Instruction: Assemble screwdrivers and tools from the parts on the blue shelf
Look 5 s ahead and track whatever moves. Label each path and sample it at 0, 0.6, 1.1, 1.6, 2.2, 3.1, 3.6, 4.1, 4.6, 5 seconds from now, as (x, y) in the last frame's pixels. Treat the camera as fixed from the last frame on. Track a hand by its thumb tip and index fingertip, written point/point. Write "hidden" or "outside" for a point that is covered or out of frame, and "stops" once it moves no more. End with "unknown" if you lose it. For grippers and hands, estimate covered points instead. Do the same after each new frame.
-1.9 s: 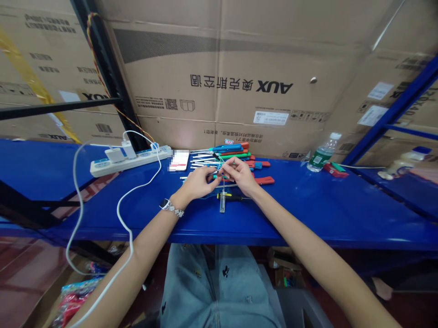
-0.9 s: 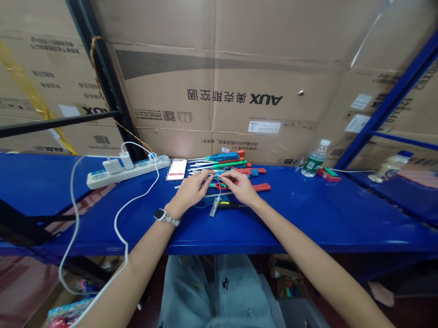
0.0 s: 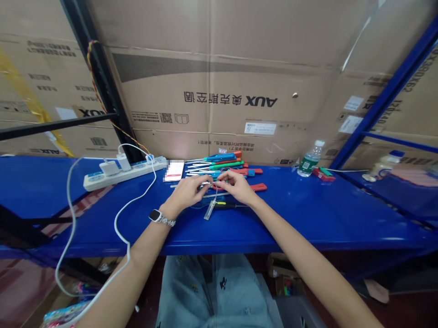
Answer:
clear plastic lighter tank with thin tube: (209, 210) (209, 207) (209, 205) (209, 203) (210, 205) (220, 199) (220, 196) stops
black and yellow screwdriver: (227, 205) (227, 205) (227, 205) (224, 187) (221, 178) hidden hidden hidden hidden (226, 179)
left hand: (211, 185)/(213, 185) (211, 180)/(209, 184) (208, 176)/(204, 181) (206, 175)/(203, 179) (207, 177)/(204, 183) (205, 176)/(202, 184) (210, 188)/(206, 190) (203, 185)/(205, 186) (206, 185)/(205, 185) (201, 192)/(204, 188)
right hand: (215, 184)/(217, 183) (220, 176)/(220, 175) (221, 185)/(223, 179) (222, 191)/(223, 189) (225, 177)/(222, 174) (217, 190)/(216, 190) (218, 182)/(212, 181) (220, 188)/(216, 184) (217, 191)/(215, 187) (213, 195)/(212, 194)

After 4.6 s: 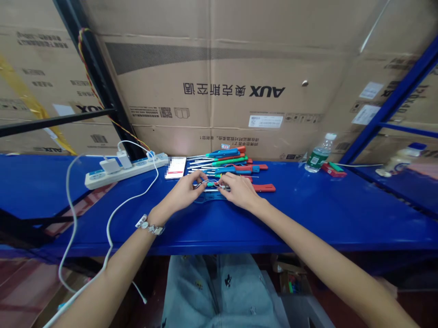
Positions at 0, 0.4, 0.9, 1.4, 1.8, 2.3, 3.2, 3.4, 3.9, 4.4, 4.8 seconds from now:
clear plastic lighter tank with thin tube: (225, 188) (224, 191) (221, 194) stops
blue lighter half shell with metal rod: (211, 196) (211, 196) (200, 196) (200, 198) (199, 198) (199, 198) (198, 198) (198, 199) (197, 200) (202, 200) (203, 201)
left hand: (208, 183)/(207, 182) (203, 190)/(206, 186) (202, 190)/(204, 192) (199, 192)/(203, 192) (201, 192)/(203, 194) (199, 193)/(202, 195) (199, 194)/(200, 196) (198, 194)/(198, 196) (198, 196)/(199, 191) (209, 198)/(212, 199) (206, 198)/(213, 198)
right hand: (220, 189)/(218, 185) (216, 192)/(215, 192) (217, 198)/(209, 188) (214, 197)/(209, 192) (213, 198)/(208, 187) (213, 196)/(212, 196) stops

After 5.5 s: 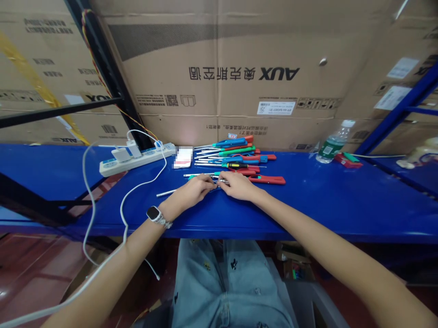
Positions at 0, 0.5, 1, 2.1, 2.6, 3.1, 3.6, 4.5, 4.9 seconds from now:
right hand: (218, 183)/(219, 183) (220, 183)/(219, 181) (219, 183)/(220, 181) (220, 183)/(221, 181) (221, 179)/(221, 182) (220, 181)/(221, 184) (221, 185)/(217, 183) (223, 186)/(215, 188) (225, 193)/(214, 185)

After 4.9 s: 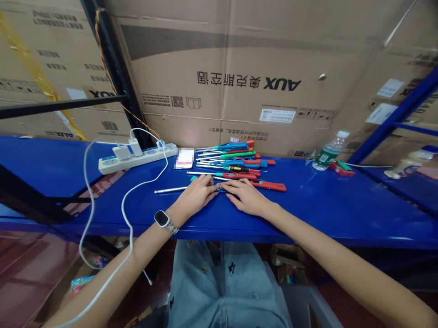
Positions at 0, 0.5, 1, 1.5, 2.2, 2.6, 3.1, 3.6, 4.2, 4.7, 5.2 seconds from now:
clear plastic lighter tank with thin tube: hidden (225, 189) (230, 189) (235, 189) (235, 189) hidden hidden hidden hidden hidden hidden
left hand: (219, 192)/(221, 188) (219, 192)/(218, 192) (219, 192)/(218, 191) (211, 191)/(217, 183) (218, 188)/(219, 192) (216, 188)/(219, 190) (212, 186)/(213, 191) (206, 188)/(213, 187) (205, 190)/(209, 190) (209, 193)/(212, 186) (219, 188)/(222, 191)
right hand: (227, 195)/(216, 187) (231, 194)/(221, 184) (228, 197)/(222, 192) (243, 196)/(236, 193) (239, 191)/(237, 192) (220, 189)/(221, 190) (222, 188)/(223, 192) stops

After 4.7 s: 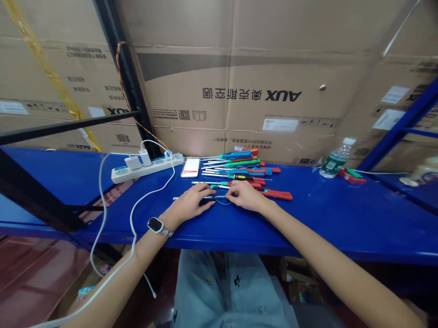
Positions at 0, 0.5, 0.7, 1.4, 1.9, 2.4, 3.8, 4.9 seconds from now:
left hand: (214, 202)/(217, 194) (223, 196)/(226, 199) (222, 196)/(224, 200) (226, 197)/(226, 203) (224, 199)/(227, 201) (219, 200)/(224, 200) (220, 201)/(220, 202) (222, 194)/(222, 199)

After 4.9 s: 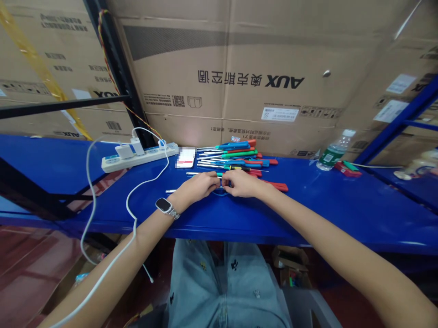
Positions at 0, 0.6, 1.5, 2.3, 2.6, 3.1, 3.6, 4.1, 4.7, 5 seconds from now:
small teal plastic trigger: (220, 175) (220, 175) (220, 175) (210, 175) (220, 176) (212, 181) (215, 186) (217, 190) (222, 205) (218, 196)
left hand: (217, 185)/(217, 190) (212, 187)/(214, 192) (207, 189)/(215, 186) (209, 180)/(213, 173) (222, 180)/(226, 173) (218, 182)/(215, 179) (218, 181)/(218, 181) (213, 185)/(218, 185) (226, 208)/(228, 206) (222, 198)/(219, 199)
right hand: (227, 187)/(224, 189) (229, 187)/(225, 190) (227, 188)/(223, 188) (215, 177)/(215, 178) (224, 178)/(223, 177) (234, 199)/(228, 190) stops

